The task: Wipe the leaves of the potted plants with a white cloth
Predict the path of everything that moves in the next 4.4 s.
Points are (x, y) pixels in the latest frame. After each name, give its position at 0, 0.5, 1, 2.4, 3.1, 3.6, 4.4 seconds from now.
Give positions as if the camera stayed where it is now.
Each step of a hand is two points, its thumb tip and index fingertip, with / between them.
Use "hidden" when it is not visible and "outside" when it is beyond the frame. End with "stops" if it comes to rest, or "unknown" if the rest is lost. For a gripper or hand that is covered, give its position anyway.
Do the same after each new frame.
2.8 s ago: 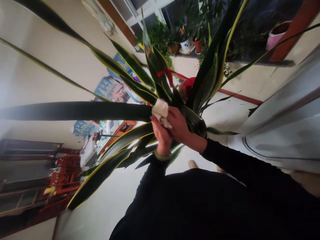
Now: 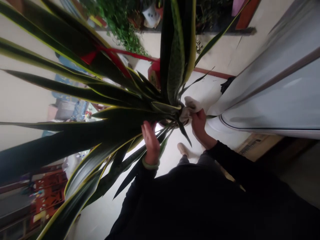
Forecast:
white cloth: (190, 108) (171, 112) (180, 113) (175, 97) (207, 102) (162, 104) (161, 93)
left hand: (142, 120)/(146, 113) (177, 110)/(157, 92) (167, 90)/(162, 96) (172, 106)/(164, 94) (197, 116)/(205, 105) (167, 112)/(161, 101) (156, 89)/(158, 71)
right hand: (190, 110)/(190, 106) (170, 119)/(170, 120) (178, 108)/(179, 109) (174, 102)/(169, 103) (210, 108)/(208, 105) (178, 77)/(184, 60) (260, 86)/(253, 96)

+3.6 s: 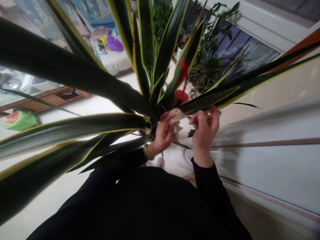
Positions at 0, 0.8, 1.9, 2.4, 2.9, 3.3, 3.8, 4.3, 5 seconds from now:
white cloth: (174, 118) (199, 114) (198, 143) (199, 143) (200, 142) (201, 141) (177, 138) (182, 130) (195, 112)
left hand: (173, 126)/(175, 115) (199, 110)/(209, 103) (204, 136)/(212, 134) unknown
right hand: (199, 110)/(205, 104) (233, 144)/(227, 147) (249, 140)/(235, 126) (248, 140)/(235, 127) (219, 135)/(219, 126) (219, 136)/(208, 126) (228, 136)/(208, 125) (211, 135)/(202, 123) (225, 115)/(214, 107)

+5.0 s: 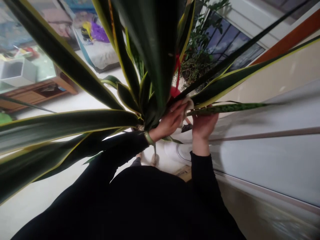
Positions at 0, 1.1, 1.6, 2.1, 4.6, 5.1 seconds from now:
white cloth: (187, 107) (274, 74) outside (219, 98) hidden hidden
left hand: (181, 117)/(189, 104) (258, 99)/(280, 76) outside (210, 114)/(228, 103) unknown

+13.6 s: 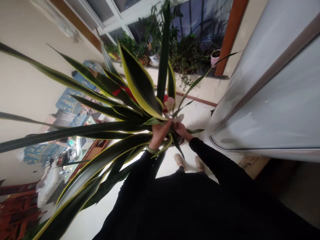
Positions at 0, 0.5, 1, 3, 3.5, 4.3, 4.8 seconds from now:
white cloth: (178, 120) (182, 134) (185, 148) hidden (148, 201) (122, 150) (120, 151)
left hand: (171, 117)/(167, 117) (174, 118)/(167, 107) (166, 143)/(170, 133) (130, 160)/(133, 157) (138, 162)/(144, 160) (123, 141)/(131, 141) (114, 148)/(123, 149)
right hand: (173, 124)/(172, 124) (177, 120)/(176, 122) (182, 149)/(183, 150) unknown

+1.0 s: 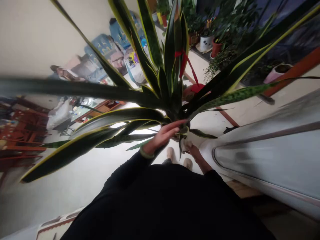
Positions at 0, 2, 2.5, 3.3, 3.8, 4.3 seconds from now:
white cloth: (186, 144) hidden (135, 166) (129, 117) (128, 116) (141, 110)
left hand: (181, 129)/(188, 122) (133, 128)/(137, 128) (139, 134)/(144, 135) (134, 110)/(141, 113) (125, 112)/(132, 117) (134, 82)/(139, 87)

